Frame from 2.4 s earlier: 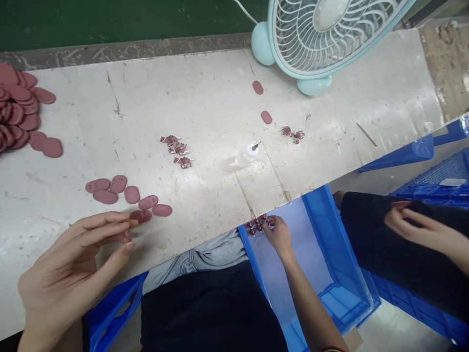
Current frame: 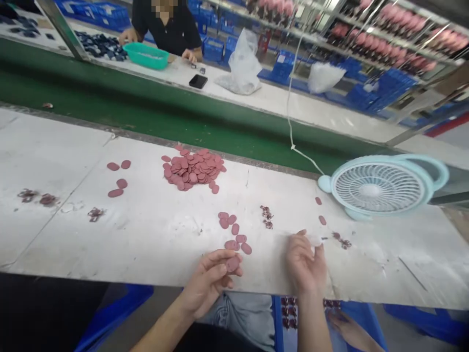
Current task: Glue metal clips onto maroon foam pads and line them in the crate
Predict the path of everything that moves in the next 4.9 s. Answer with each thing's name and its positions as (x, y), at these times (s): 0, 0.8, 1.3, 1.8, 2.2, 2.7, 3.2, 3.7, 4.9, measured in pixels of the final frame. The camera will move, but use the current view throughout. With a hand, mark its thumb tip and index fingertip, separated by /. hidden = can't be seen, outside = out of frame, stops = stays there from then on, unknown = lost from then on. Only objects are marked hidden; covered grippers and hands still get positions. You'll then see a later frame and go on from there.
clear plastic glue bottle: (308, 242) (309, 298) (315, 304) (315, 305) (313, 307) (315, 306) (320, 272) (299, 249) (299, 249)
maroon oval foam pad: (232, 264) (248, 281) (248, 281) (248, 281) (248, 282) (247, 281) (243, 278) (229, 270) (242, 288)
small metal clip: (268, 224) (268, 224) (268, 224) (268, 224) (268, 224) (268, 224) (268, 224) (268, 224) (248, 288)
left hand: (227, 266)/(231, 255) (245, 283)/(251, 269) (245, 284)/(251, 269) (245, 284)/(251, 269) (245, 284)/(250, 269) (244, 282)/(249, 268) (242, 280)/(247, 268) (225, 271)/(229, 260) (241, 294)/(242, 275)
right hand: (325, 242)/(300, 233) (283, 287)/(282, 270) (283, 291)/(283, 275) (251, 304)/(252, 278) (281, 293)/(282, 274) (285, 291)/(283, 274) (311, 262)/(294, 258) (283, 246)/(275, 237) (249, 289)/(247, 288)

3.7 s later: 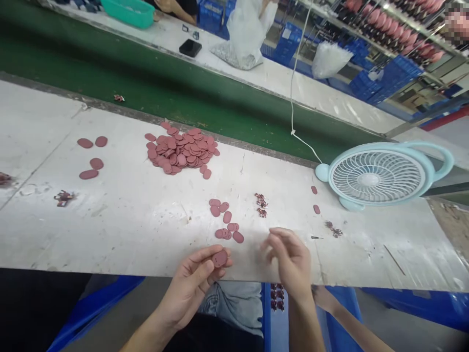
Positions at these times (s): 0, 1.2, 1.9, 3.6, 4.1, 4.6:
maroon oval foam pad: (219, 259) (233, 278) (234, 276) (293, 303) (291, 300) hidden
maroon oval foam pad: (220, 234) (220, 234) (220, 234) hidden hidden (201, 235)
small metal clip: (262, 212) (239, 277) (240, 274) (292, 301) (289, 298) hidden
left hand: (215, 260)/(220, 248) (231, 284)/(233, 265) (230, 281)/(231, 284) unknown
right hand: (279, 234)/(270, 225) (240, 279)/(238, 278) (241, 279)/(238, 275) (293, 295)/(293, 292) (289, 293)/(291, 292) (310, 287)/(305, 278)

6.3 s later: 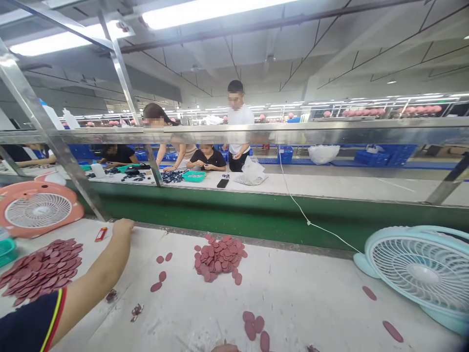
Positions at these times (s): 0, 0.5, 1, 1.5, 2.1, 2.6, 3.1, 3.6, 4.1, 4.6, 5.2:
left hand: (157, 213)/(162, 208) (146, 264)/(145, 270) outside outside outside outside outside outside outside outside outside

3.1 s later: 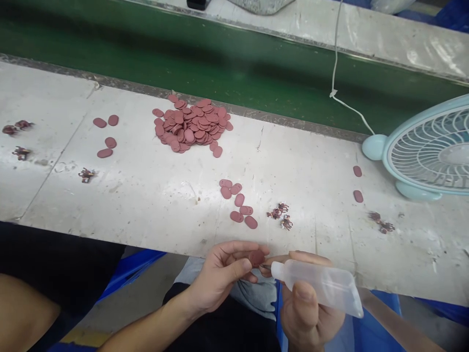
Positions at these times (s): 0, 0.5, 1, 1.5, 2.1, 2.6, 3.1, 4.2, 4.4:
clear plastic glue bottle: (329, 247) (332, 229) stops
maroon oval foam pad: (256, 258) (248, 255) (241, 252) (256, 263) (254, 260) (256, 258) (356, 305) (318, 292) (316, 291)
maroon oval foam pad: (236, 216) (236, 216) (236, 216) (236, 216) (236, 216) (236, 216) (243, 218) (222, 220) (221, 220)
small metal clip: (286, 223) (286, 223) (296, 230) (264, 262) (261, 258) (263, 253) (363, 311) (319, 290) (317, 288)
left hand: (253, 263)/(258, 248) (243, 257)/(249, 245) (238, 253)/(243, 242) (251, 273)/(256, 256) (250, 270)/(249, 268) (253, 266)/(252, 266) (238, 228)/(245, 221) (226, 220)/(225, 209) (226, 222)/(223, 209)

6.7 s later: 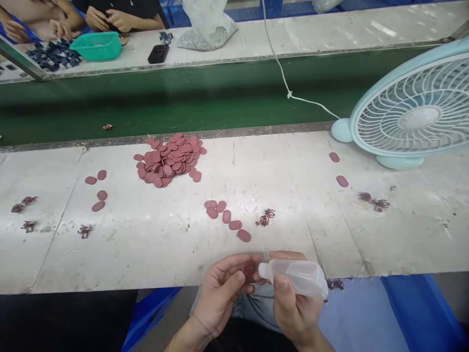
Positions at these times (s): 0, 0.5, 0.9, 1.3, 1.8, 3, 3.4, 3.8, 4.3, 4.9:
clear plastic glue bottle: (295, 276) (298, 281) (301, 283) (317, 253) (317, 217) stops
maroon oval foam pad: (248, 269) (248, 269) (247, 269) (244, 272) (226, 266) (241, 275) (242, 278) (245, 277) (245, 277) (254, 265)
small metal clip: (269, 213) (269, 213) (269, 213) (269, 213) (269, 213) (257, 274) (250, 273) (253, 272) (252, 269) (262, 259)
left hand: (247, 270)/(250, 257) (246, 271)/(250, 258) (245, 270)/(249, 257) (241, 269)/(247, 257) (221, 262)/(228, 252) (238, 287)/(238, 268) (241, 287)/(238, 286) (244, 285)/(244, 288) (244, 282)/(244, 285) (234, 264)/(237, 253)
right hand: (273, 274)/(272, 258) (276, 281)/(277, 262) (282, 283)/(279, 263) (320, 249)/(302, 244) unknown

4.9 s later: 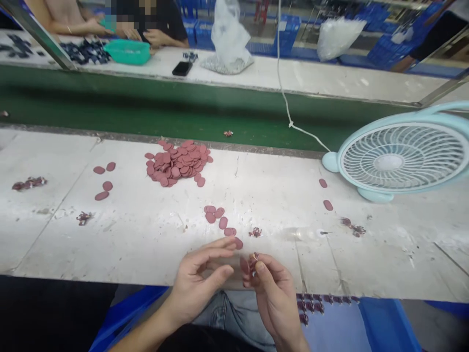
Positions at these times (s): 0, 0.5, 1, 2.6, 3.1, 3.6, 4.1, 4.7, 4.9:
clear plastic glue bottle: (302, 234) (302, 234) (302, 234) (302, 234) (302, 234) (309, 236) (307, 311) (306, 316) (302, 318)
maroon oval foam pad: (245, 268) hidden hidden (314, 323) hidden hidden hidden hidden hidden
maroon oval foam pad: (230, 232) (230, 232) (230, 232) hidden hidden (239, 289) stops
small metal clip: (254, 263) hidden hidden (316, 321) hidden hidden hidden hidden hidden
small metal clip: (228, 133) (244, 136) (256, 207) (243, 222) stops
left hand: (229, 264)/(233, 254) (258, 135)/(256, 126) (255, 206)/(260, 205) unknown

